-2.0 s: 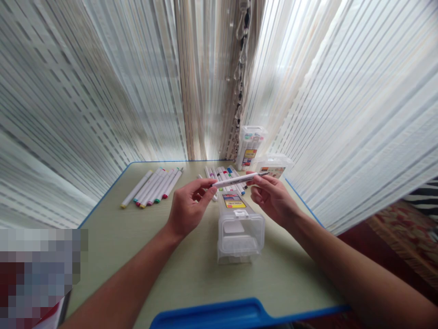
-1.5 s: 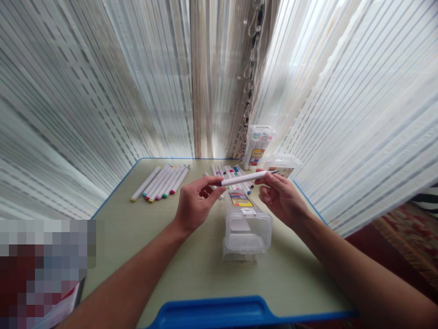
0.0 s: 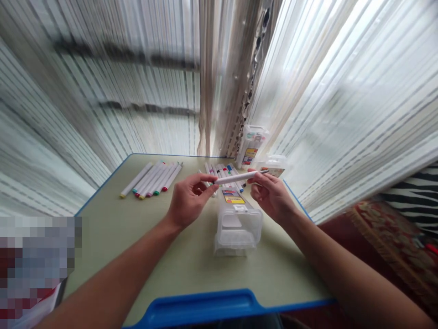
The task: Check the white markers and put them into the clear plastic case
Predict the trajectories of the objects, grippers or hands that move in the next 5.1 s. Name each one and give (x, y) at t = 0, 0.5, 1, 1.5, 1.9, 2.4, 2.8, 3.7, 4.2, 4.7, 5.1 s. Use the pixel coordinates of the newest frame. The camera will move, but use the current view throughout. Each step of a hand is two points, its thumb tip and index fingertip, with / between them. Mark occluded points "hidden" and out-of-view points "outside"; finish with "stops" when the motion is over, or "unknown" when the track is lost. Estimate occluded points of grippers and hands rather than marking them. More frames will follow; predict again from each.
white marker with dark blue end: (240, 177) (240, 178) (241, 181) (289, 167) (310, 254) (233, 247) (225, 241) (223, 229) (223, 224) stops
left hand: (219, 187)/(218, 181) (219, 187)/(217, 179) (219, 186)/(218, 179) (204, 177)/(213, 181) (204, 179)/(212, 186) (210, 186)/(214, 189) (210, 187)/(214, 189) (212, 189)/(215, 192) (212, 190)/(215, 193) (211, 190)/(214, 193) (206, 187)/(210, 190)
right hand: (255, 174)/(250, 175) (255, 177)/(249, 172) (257, 189)/(252, 176) (320, 170)/(308, 161) (324, 273)/(332, 252) (239, 267)/(234, 256) (229, 252)/(225, 241) (228, 248)/(222, 230) (223, 250)/(223, 229) (240, 259)/(233, 237) (263, 156)/(260, 172)

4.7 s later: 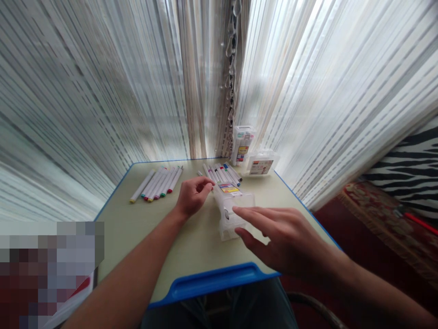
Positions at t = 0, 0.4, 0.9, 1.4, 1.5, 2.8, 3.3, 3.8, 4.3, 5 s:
white marker with red end: (176, 179) (176, 179) (176, 179) (176, 179) (176, 179) (186, 174) (199, 169) (205, 168) (219, 171) (228, 171)
left hand: (211, 185)/(214, 188) (206, 184)/(211, 187) (197, 182)/(201, 181) (180, 182)/(184, 174) (180, 182)/(183, 174) (177, 184)/(180, 170) (197, 171)/(196, 173) (199, 174)/(200, 172) (212, 181)/(213, 173) (216, 185)/(220, 175)
right hand: (241, 230)/(234, 215) (252, 151)/(251, 165) (239, 174)/(246, 186) (238, 174)/(244, 186) (238, 174)/(244, 186) (237, 177)/(243, 188) (241, 174)/(248, 186) (238, 174)/(246, 185) (239, 171)/(238, 180) (236, 173)/(235, 178)

